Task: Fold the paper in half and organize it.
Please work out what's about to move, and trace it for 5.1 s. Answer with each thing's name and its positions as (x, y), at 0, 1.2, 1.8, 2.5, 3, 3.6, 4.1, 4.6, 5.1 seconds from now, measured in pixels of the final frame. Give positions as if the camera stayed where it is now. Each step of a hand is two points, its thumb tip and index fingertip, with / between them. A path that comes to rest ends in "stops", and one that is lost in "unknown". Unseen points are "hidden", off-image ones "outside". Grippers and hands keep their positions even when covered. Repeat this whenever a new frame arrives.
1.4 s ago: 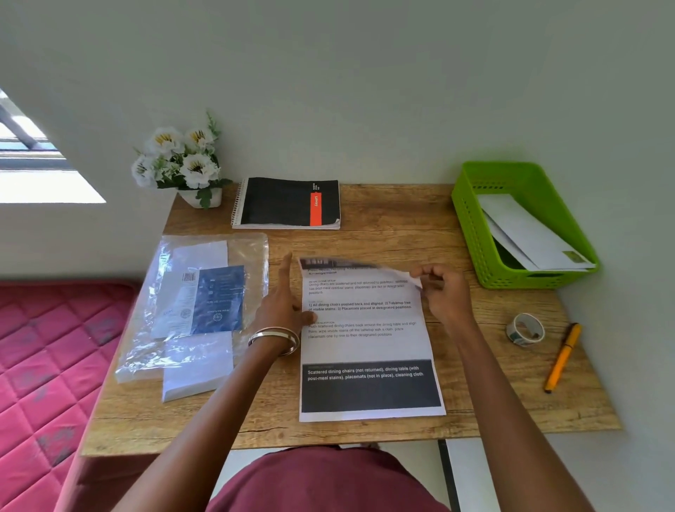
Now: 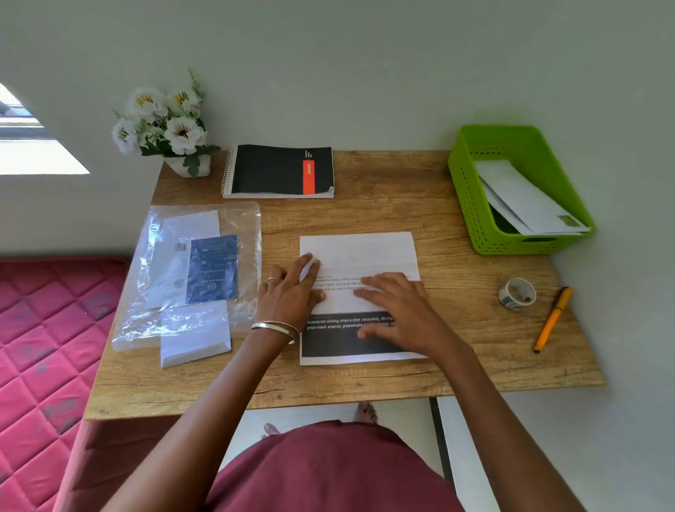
printed paper sheet: (361, 298) (358, 273) (360, 273) (360, 267) (365, 262) (363, 265) (361, 265) (366, 261) (371, 267)
left hand: (322, 290)/(316, 257) (321, 311)/(309, 249) (309, 324)/(318, 301) (334, 313)/(330, 294) (322, 261)/(319, 251) (315, 281)/(326, 263) (332, 293)/(325, 258) (337, 268)/(324, 272) (320, 262)/(305, 235)
right hand: (355, 329)/(355, 283) (347, 305)/(371, 268) (416, 323)/(404, 298) (411, 299)/(401, 286) (413, 264)/(423, 243) (367, 272)/(366, 250) (380, 283)/(392, 249) (401, 281)/(398, 264) (415, 262)/(426, 248)

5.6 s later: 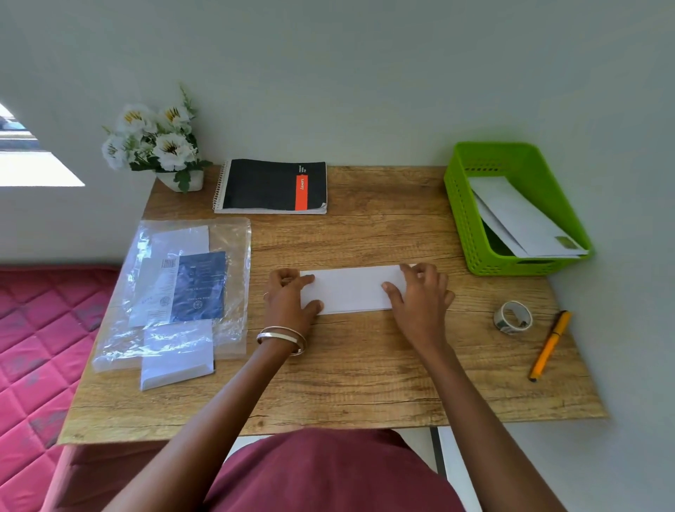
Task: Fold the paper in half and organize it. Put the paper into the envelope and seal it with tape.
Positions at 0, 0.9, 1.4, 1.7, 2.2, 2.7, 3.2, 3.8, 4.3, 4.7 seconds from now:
printed paper sheet: (359, 289) (356, 289) (356, 289) (356, 289) (356, 289) (356, 289) (356, 289) (356, 289) (356, 289) (381, 284)
long white envelope: (178, 319) (178, 319) (171, 321) (127, 346) (191, 325) (271, 318) (286, 334) (294, 342) (294, 342) (273, 328)
left hand: (320, 301)/(310, 276) (174, 346)/(177, 332) (142, 353)/(155, 342) (145, 350)/(155, 336) (153, 334)/(162, 327) (296, 348)/(285, 278) (303, 291)/(321, 281) (322, 294)/(340, 282) (346, 377)/(350, 289) (331, 351)/(328, 273)
right hand: (388, 281)/(405, 265) (256, 345)/(261, 331) (192, 384)/(194, 378) (159, 373)/(155, 369) (251, 236)/(248, 220) (356, 281)/(332, 257) (387, 303)/(390, 302) (374, 326)/(371, 299) (367, 327)/(359, 319) (410, 287)/(422, 290)

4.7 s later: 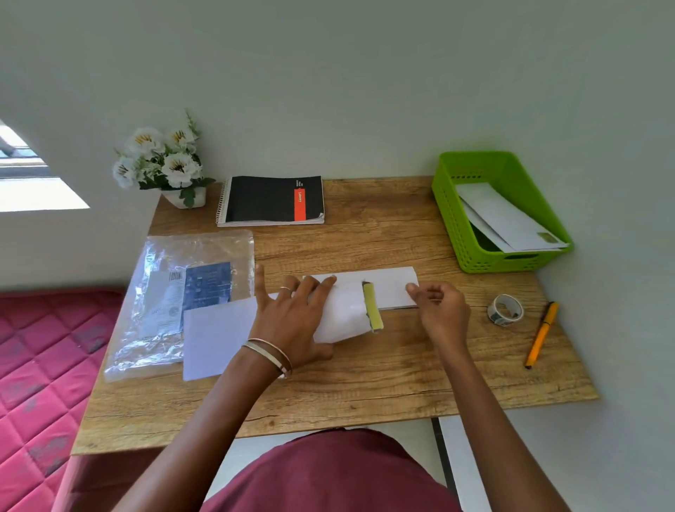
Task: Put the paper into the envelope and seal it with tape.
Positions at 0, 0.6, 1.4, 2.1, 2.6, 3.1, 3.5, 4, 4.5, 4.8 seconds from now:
printed paper sheet: (380, 285) (369, 292) (396, 278) (387, 287) (369, 294) hidden hidden hidden hidden hidden
long white envelope: (281, 327) (253, 317) (247, 315) (247, 320) (278, 325) (285, 328) (293, 332) (306, 336) (331, 322) (362, 275)
left hand: (337, 347)/(330, 274) (306, 331)/(295, 260) (302, 325)/(284, 254) (306, 335)/(290, 256) (339, 345)/(323, 262) (345, 352)/(332, 264) (354, 355)/(336, 264) (382, 351)/(350, 263) (365, 241)/(363, 245) (326, 192)/(327, 189)
right hand: (407, 284)/(419, 288) (402, 289)/(413, 291) (452, 290)/(457, 274) (441, 280)/(446, 263) (380, 288)/(380, 287) (372, 306)/(352, 297) (410, 295)/(398, 290) (383, 311)/(393, 295) (387, 283)/(394, 272) (365, 313)/(365, 300)

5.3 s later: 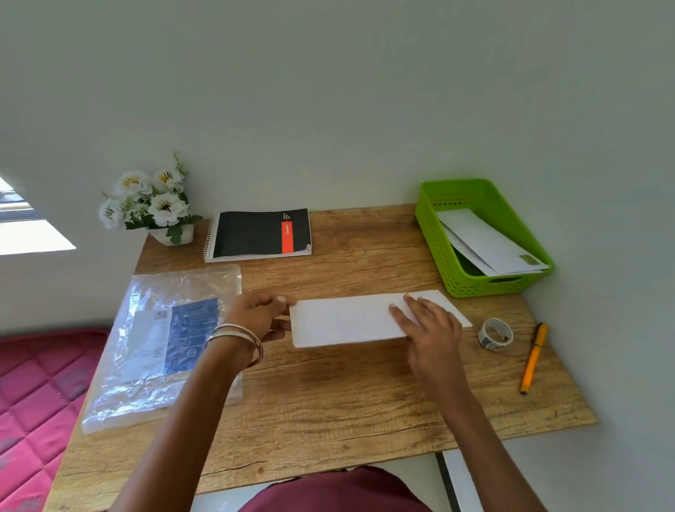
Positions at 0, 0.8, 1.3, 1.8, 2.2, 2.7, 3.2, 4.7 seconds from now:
long white envelope: (374, 319) (351, 331) stops
roll of patterned tape: (495, 335) (495, 335) (496, 333) (498, 332) (462, 318) (415, 323) (406, 320) (402, 334)
left hand: (285, 301)/(296, 301) (315, 337)/(313, 320) (351, 332)/(349, 315) (432, 339)/(437, 325) (435, 326)/(437, 311) (413, 331)/(410, 313) (392, 322)/(389, 312) (391, 326)/(392, 324)
right hand: (417, 335)/(398, 303) (379, 351)/(385, 316) (463, 316)/(450, 307) (480, 344)/(486, 336) (463, 339)/(465, 327) (422, 341)/(418, 328) (410, 332)/(407, 320) (392, 340)/(395, 338)

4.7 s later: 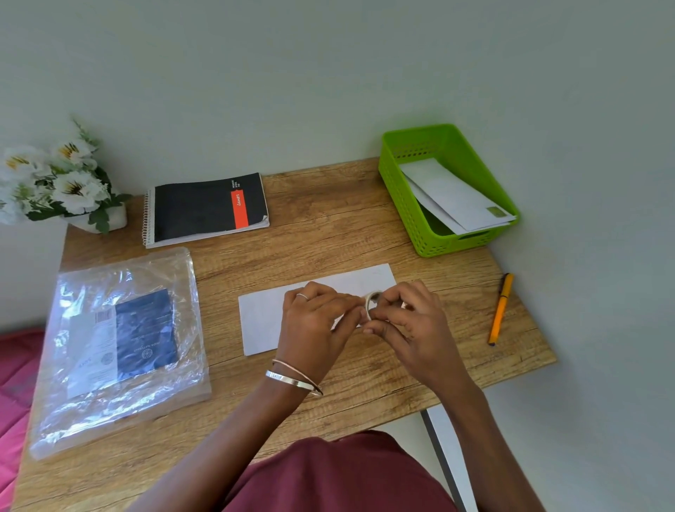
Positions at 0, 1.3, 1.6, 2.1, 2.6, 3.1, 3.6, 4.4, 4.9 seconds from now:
roll of patterned tape: (373, 307) (447, 287) stops
small piece of patterned tape: hidden (347, 295) (361, 295) (386, 278) (381, 275) stops
left hand: (361, 305)/(361, 301) (343, 294)/(344, 299) (355, 297)/(349, 305) (361, 286)/(360, 277) (372, 276)/(374, 270) (376, 277)/(371, 265) (375, 275)/(372, 266) (375, 278)/(371, 271) (372, 283)/(373, 276)
right hand: (363, 320)/(366, 315) (393, 287)/(395, 285) (358, 289)/(371, 280) (383, 269)/(397, 244) (384, 265)/(391, 236) (383, 265)/(385, 232) (383, 266)/(378, 227) (386, 265)/(390, 225) (373, 265)/(392, 230)

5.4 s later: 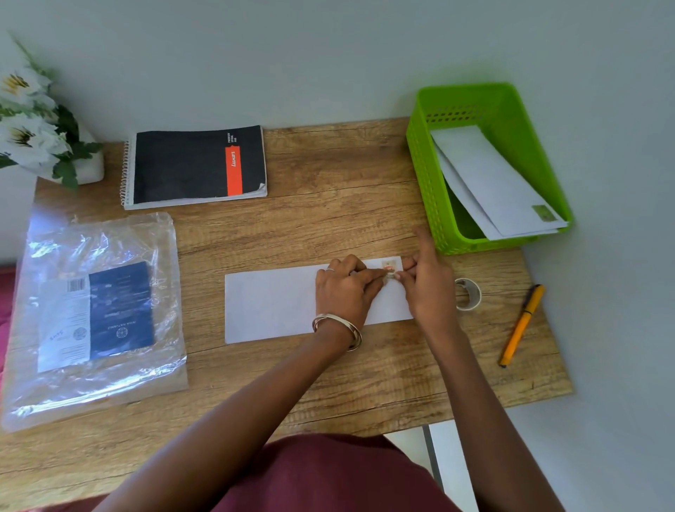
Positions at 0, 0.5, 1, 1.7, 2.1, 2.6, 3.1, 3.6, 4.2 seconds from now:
long white envelope: (315, 300) (315, 300) (315, 300) (315, 300) (315, 300) (315, 300) (314, 298) (311, 303) (329, 257)
small piece of patterned tape: (389, 270) (388, 269) (389, 270) (390, 270) (390, 270) (391, 269) (388, 273) (388, 273) (434, 258)
left hand: (380, 279)/(379, 274) (379, 281)/(373, 268) (376, 279)/(369, 266) (378, 279)/(369, 265) (376, 279)/(368, 264) (376, 279)/(368, 265) (347, 279)/(343, 262) (244, 303)/(218, 290) (218, 212)/(223, 199)
right hand: (400, 270)/(415, 223) (384, 256)/(414, 225) (384, 278)/(414, 229) (400, 263)/(425, 229) (393, 275)/(417, 236) (395, 295)/(394, 264) (399, 305)/(407, 264) (371, 313)/(407, 276) (431, 265)/(422, 266)

